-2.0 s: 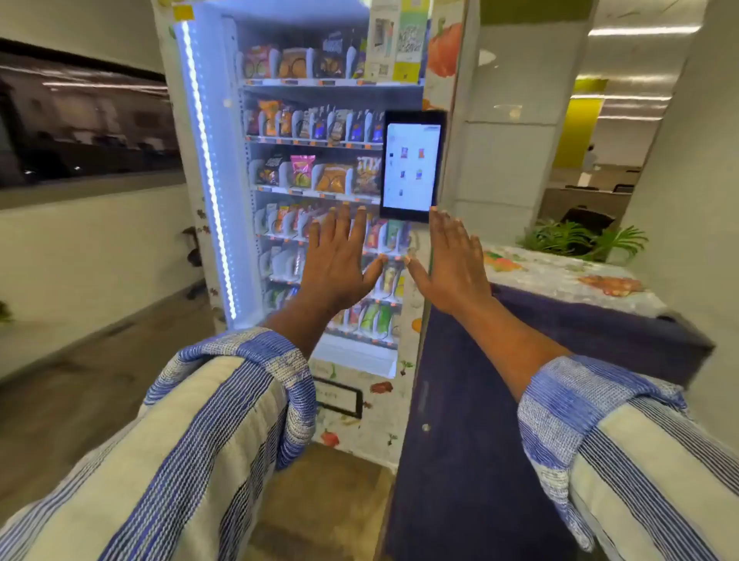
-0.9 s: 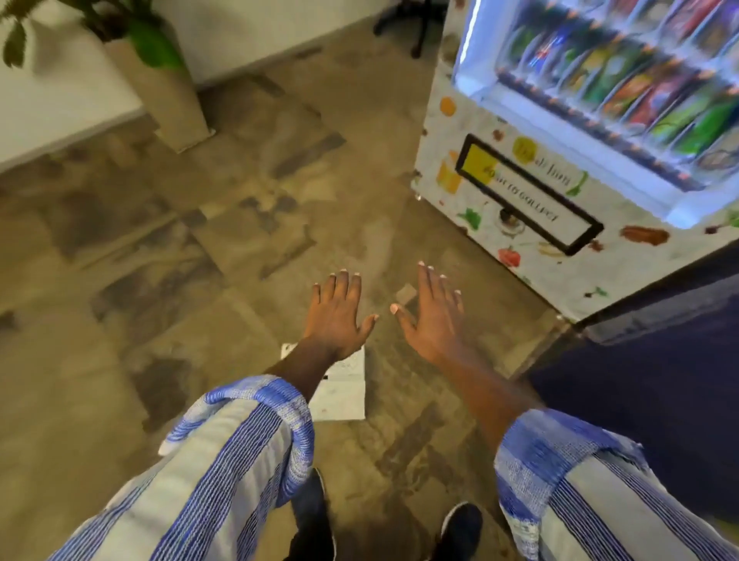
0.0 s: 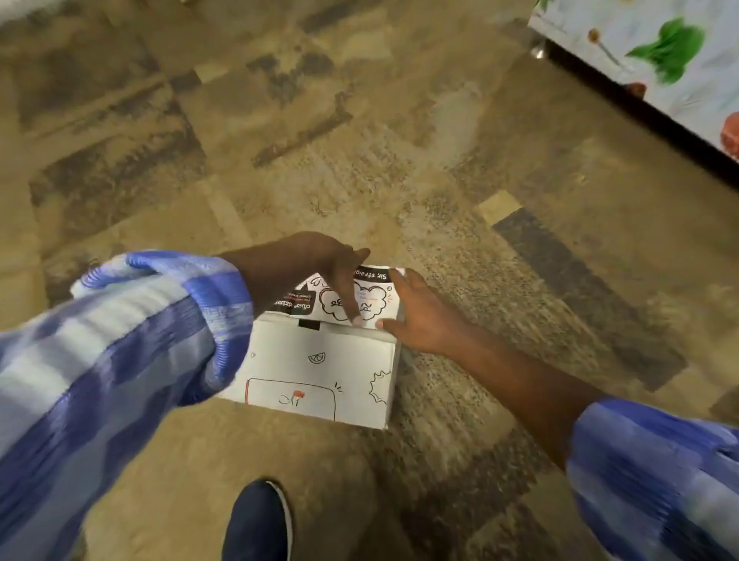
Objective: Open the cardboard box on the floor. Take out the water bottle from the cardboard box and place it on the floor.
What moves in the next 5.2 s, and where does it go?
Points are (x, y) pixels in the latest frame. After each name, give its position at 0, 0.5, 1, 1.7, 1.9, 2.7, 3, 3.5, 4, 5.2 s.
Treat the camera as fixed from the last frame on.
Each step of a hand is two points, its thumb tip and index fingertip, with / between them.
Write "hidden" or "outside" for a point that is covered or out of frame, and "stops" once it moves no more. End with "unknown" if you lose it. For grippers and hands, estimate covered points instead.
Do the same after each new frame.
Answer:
cardboard box: (318, 353) (302, 351) (307, 361) (317, 382) (314, 384) (330, 378) stops
teal-capped water bottle: hidden hidden hidden (342, 336) (342, 336) (347, 331) (352, 332) (479, 280) (554, 345) (548, 339)
teal-capped water bottle: hidden hidden hidden (377, 345) (377, 345) (379, 341) (381, 339) (543, 245) (608, 326) (612, 329)
teal-capped water bottle: hidden hidden hidden (355, 294) (355, 294) (355, 294) (355, 294) (355, 294) (355, 294) (340, 303)
teal-capped water bottle: hidden hidden hidden hidden (382, 296) (382, 296) (382, 296) (382, 296) (382, 296) (365, 308)
left hand: (361, 319)/(365, 249) (338, 274)/(350, 250) (315, 227)/(305, 191) (302, 286)/(304, 222) (269, 244)/(267, 201) (345, 326)/(349, 295) (351, 327)/(355, 308) (476, 259)/(468, 238) (562, 334)/(557, 315) (355, 303)/(366, 281)
right hand: (376, 325)/(390, 266) (365, 368)/(407, 261) (319, 450)/(295, 355) (342, 343)/(374, 313) (378, 354)/(395, 328) (387, 333)/(374, 302) (378, 322)/(381, 301) (540, 207)/(561, 191) (607, 305)/(615, 289) (379, 309)/(367, 287)

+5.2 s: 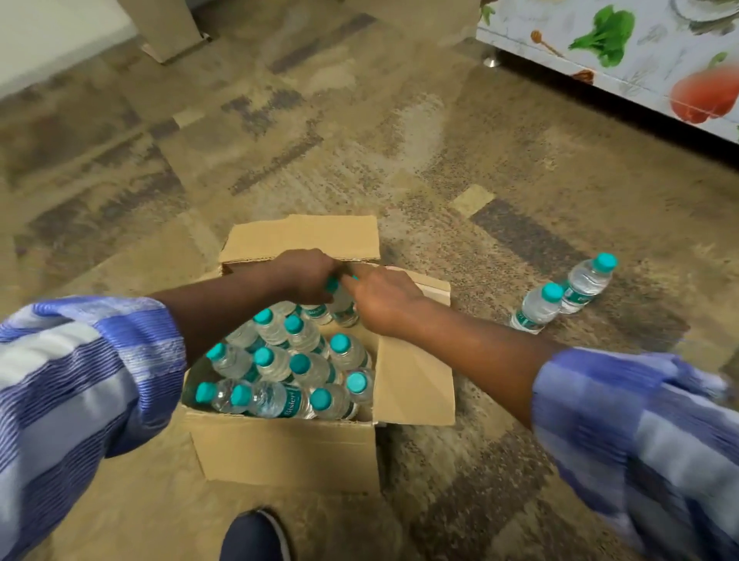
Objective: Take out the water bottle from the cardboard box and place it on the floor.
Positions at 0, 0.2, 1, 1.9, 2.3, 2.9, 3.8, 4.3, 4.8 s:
teal-capped water bottle: (318, 301) (325, 292) (368, 238) (578, 360) (573, 350) stops
teal-capped water bottle: (344, 303) (344, 301) (424, 199) (627, 330) (622, 329) hidden hidden (623, 330) (623, 330)
teal-capped water bottle: (348, 353) (348, 353) (348, 353) (348, 353) (348, 353) (348, 353) (346, 279) (495, 280) (542, 346)
teal-capped water bottle: (360, 389) (360, 389) (360, 389) (360, 389) (360, 389) (360, 389) (381, 287) (646, 183) (654, 288)
left hand: (332, 298)/(342, 276) (334, 307)/(341, 283) (382, 223)/(371, 205) (596, 359)/(592, 347) (587, 350)/(584, 326) (382, 309)/(373, 297) (352, 271)/(342, 255) (496, 271)/(487, 249) (554, 340)/(553, 324)
right hand: (355, 299)/(342, 279) (354, 295)/(347, 286) (421, 161)/(435, 153) (636, 322)/(656, 313) (630, 313)/(647, 307) (401, 317)/(407, 307) (373, 252)/(383, 239) (644, 138)/(671, 126) (649, 273)/(674, 270)

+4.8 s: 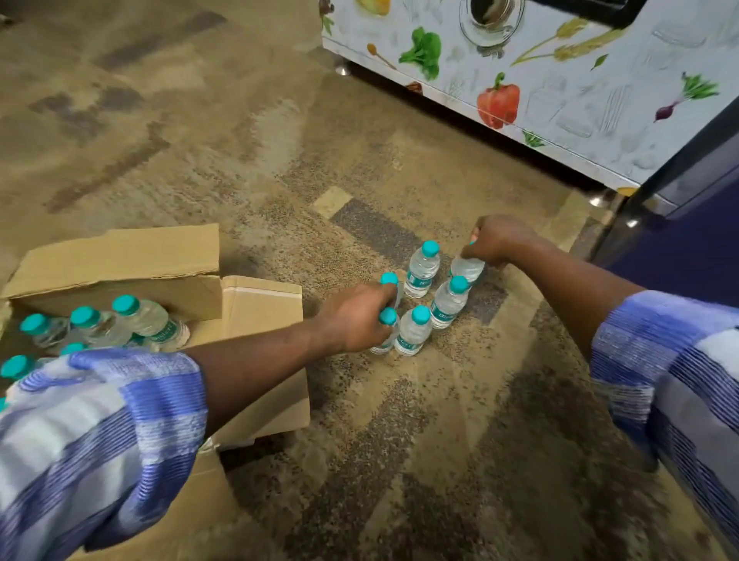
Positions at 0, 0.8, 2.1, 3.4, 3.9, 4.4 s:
teal-capped water bottle: (146, 404) (146, 404) (178, 282) (429, 369) (420, 373) (420, 373)
teal-capped water bottle: (171, 436) (171, 436) (239, 226) (379, 265) stops
left hand: (390, 324)/(387, 310) (227, 327)/(215, 312) (178, 258)/(173, 246) (438, 376)/(435, 355) (273, 308)/(265, 300) (145, 368)/(137, 350)
right hand: (460, 254)/(479, 249) (255, 296)/(265, 287) (222, 188)/(226, 171) (377, 255)/(382, 237) (294, 252)/(295, 233) (134, 433)/(124, 412)

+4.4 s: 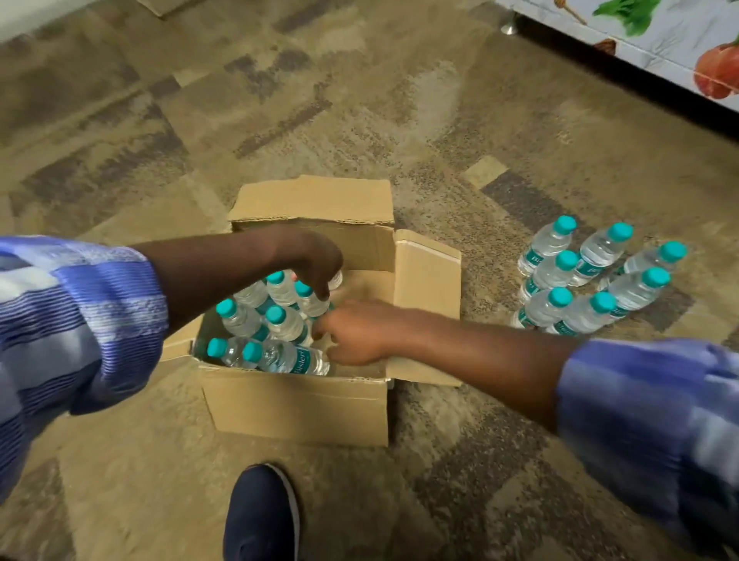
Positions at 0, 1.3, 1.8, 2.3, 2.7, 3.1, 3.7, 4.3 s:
teal-capped water bottle: (311, 298) (345, 246) (531, 226) (540, 346) (551, 363) (544, 355) stops
teal-capped water bottle: (286, 357) (381, 256) (603, 132) (664, 192) (633, 234) (637, 225) stops
left hand: (326, 299)/(317, 283) (350, 231)/(354, 222) (554, 200)/(551, 189) (574, 346)/(575, 327) (568, 365)/(576, 352) (555, 344)/(560, 321) (331, 244)/(321, 230) (320, 266)/(325, 247)
right hand: (325, 350)/(312, 332) (383, 233)/(377, 222) (608, 87)/(610, 76) (666, 175)/(668, 166) (646, 215)/(633, 213) (620, 199)/(631, 191) (376, 258)/(378, 254) (294, 334)/(276, 321)

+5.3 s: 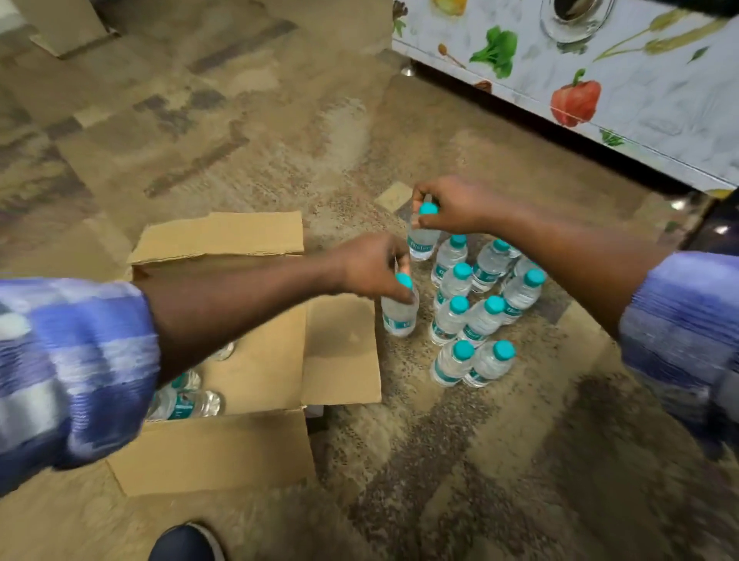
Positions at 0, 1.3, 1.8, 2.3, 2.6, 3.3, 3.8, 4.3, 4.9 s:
teal-capped water bottle: (400, 305) hidden (424, 333) stops
teal-capped water bottle: (424, 232) (425, 279) stops
teal-capped water bottle: (199, 330) (199, 330) (199, 331) (199, 332) (238, 272) (399, 275) (410, 308) (408, 305) (407, 302)
teal-capped water bottle: (147, 368) (147, 368) (147, 368) (190, 386) (277, 307) (591, 222) (533, 326) (543, 323) (541, 325)
left hand: (414, 299)/(405, 280) (241, 295)/(219, 289) unknown
right hand: (416, 223)/(418, 208) (237, 345)/(242, 328) unknown

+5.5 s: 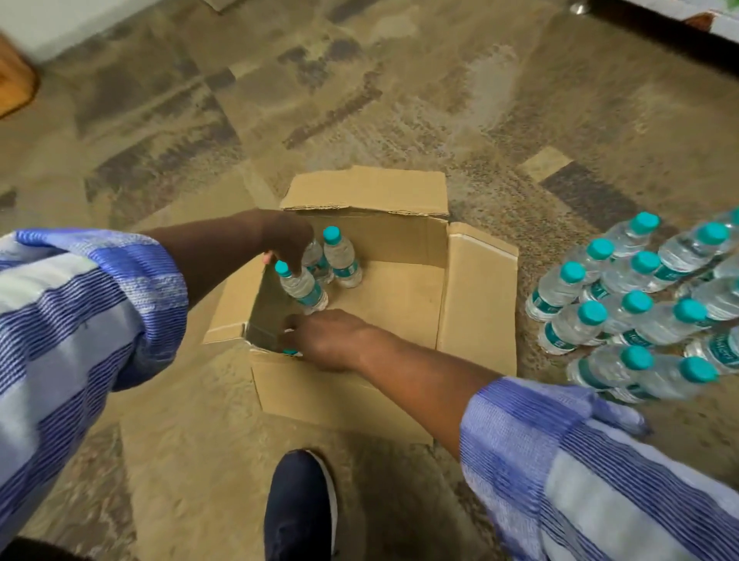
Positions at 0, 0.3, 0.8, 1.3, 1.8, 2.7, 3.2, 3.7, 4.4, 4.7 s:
teal-capped water bottle: (301, 287) (301, 286) (429, 209) (603, 305) (587, 366) (581, 377) (571, 377) stops
teal-capped water bottle: (294, 346) (315, 337) (488, 139) outside (729, 236) (678, 285) (681, 284) stops
teal-capped water bottle: (342, 256) (342, 256) (342, 256) (342, 256) (342, 256) (342, 256) (342, 256) (363, 269) (500, 192) (645, 182)
teal-capped water bottle: (316, 261) (316, 261) (316, 261) (316, 261) (316, 261) (316, 261) (316, 261) (316, 261) (316, 262) (331, 267)
left hand: (294, 274)/(287, 257) (300, 283)/(292, 268) (428, 169)/(423, 154) (632, 289)/(640, 262) (624, 376)/(625, 346) (599, 362)/(592, 341) (379, 242)/(367, 219) (372, 256)/(371, 241) (303, 244)/(298, 238) (335, 259)/(329, 241)
right hand: (297, 345)/(279, 330) (318, 333)/(308, 324) (506, 96)/(520, 80) outside outside (680, 257)/(709, 248) (485, 279)/(492, 269) (401, 290)/(406, 253) (469, 196)/(487, 159) (590, 188)/(607, 159)

